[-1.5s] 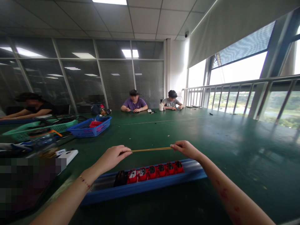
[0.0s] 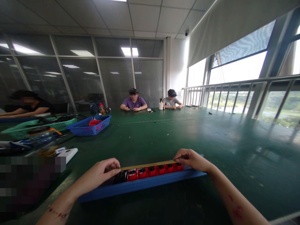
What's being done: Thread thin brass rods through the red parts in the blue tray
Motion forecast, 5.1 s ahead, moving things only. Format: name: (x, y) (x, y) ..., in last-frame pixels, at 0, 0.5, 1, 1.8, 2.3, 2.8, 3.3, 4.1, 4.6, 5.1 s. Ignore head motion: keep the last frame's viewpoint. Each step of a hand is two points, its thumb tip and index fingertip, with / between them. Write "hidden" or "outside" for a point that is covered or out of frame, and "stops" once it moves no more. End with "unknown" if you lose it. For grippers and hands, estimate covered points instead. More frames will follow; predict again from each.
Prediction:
thin brass rod: (148, 164) (148, 164) (148, 164) (147, 159) (148, 151) (148, 156) stops
thin brass rod: (148, 164) (148, 165) (148, 165) (146, 165) (146, 165) (146, 165) (144, 166) (156, 151) (150, 155) (149, 155)
thin brass rod: (148, 165) (148, 166) (148, 166) (145, 168) stops
left hand: (121, 169)/(119, 171) (120, 170)/(119, 172) (119, 170)/(118, 172) (119, 164)/(120, 167) (123, 156)/(123, 157) (126, 158)/(126, 160) (126, 159)/(126, 159) (128, 156)/(125, 160) (127, 159)/(125, 160) (127, 159)/(126, 160)
right hand: (178, 160)/(175, 161) (181, 157)/(178, 159) (180, 158)/(183, 164) (179, 151)/(179, 154) (173, 149)/(172, 148) (172, 149)/(172, 150) (181, 161)/(183, 163) (183, 139)/(186, 146) (173, 149)/(172, 149) (180, 164)/(184, 166)

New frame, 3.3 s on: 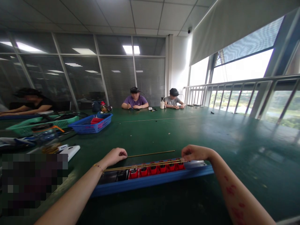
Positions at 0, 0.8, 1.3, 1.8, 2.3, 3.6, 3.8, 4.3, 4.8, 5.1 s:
thin brass rod: (150, 154) (150, 154) (150, 154) (150, 154) (150, 154) (147, 155) (147, 156) (150, 149) (151, 160) (149, 160)
thin brass rod: (145, 164) (157, 150) (151, 154) (151, 154) (151, 154) (147, 156) (147, 157) (150, 150) (151, 161) (149, 161)
thin brass rod: (145, 166) (145, 166) (145, 166) (144, 167) (159, 152) (147, 156) (147, 157) (150, 150) (150, 162) (149, 162)
left hand: (128, 157)/(127, 158) (129, 154)/(127, 158) (129, 157)/(127, 158) (129, 157)/(127, 158) (129, 157)/(128, 158) (124, 160)/(128, 158) (123, 161)/(126, 160) (127, 152)/(129, 151) (124, 163)/(125, 165) (119, 164)/(118, 165)
right hand: (183, 160)/(185, 163) (185, 139)/(188, 145) (175, 148)/(174, 149) (182, 163)/(187, 165) (191, 134)/(193, 142) (173, 152)/(167, 152) (172, 155)/(168, 155) (172, 152)/(171, 150) (179, 159)/(178, 158) (181, 160)/(179, 159)

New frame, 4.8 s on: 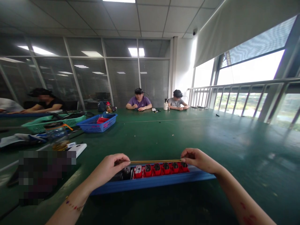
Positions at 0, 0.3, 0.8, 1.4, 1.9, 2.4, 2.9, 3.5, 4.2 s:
thin brass rod: (155, 161) (153, 161) (155, 164) (156, 163) (158, 155) (157, 148) (153, 152) stops
thin brass rod: (155, 161) (153, 162) (155, 164) (155, 164) (154, 165) (154, 164) (153, 165) (152, 153) (152, 155)
left hand: (130, 162)/(129, 165) (124, 164)/(123, 164) (126, 166)/(125, 168) (126, 165)/(125, 169) (126, 165)/(127, 163) (123, 166)/(122, 169) (122, 166)/(122, 170) (123, 154)/(122, 156) (134, 155)/(133, 156)
right hand: (183, 160)/(182, 160) (185, 162)/(183, 161) (188, 163)/(184, 162) (186, 158)/(188, 164) (195, 142)/(194, 150) (183, 146)/(185, 150) (181, 153)/(178, 154) (182, 152)/(176, 153) (178, 153)/(175, 152)

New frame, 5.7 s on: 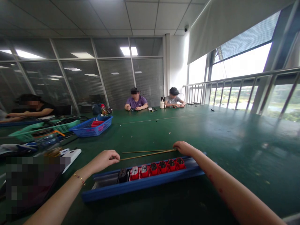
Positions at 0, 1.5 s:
thin brass rod: (147, 155) (153, 153)
left hand: (120, 160)/(120, 162) (136, 156)/(135, 159)

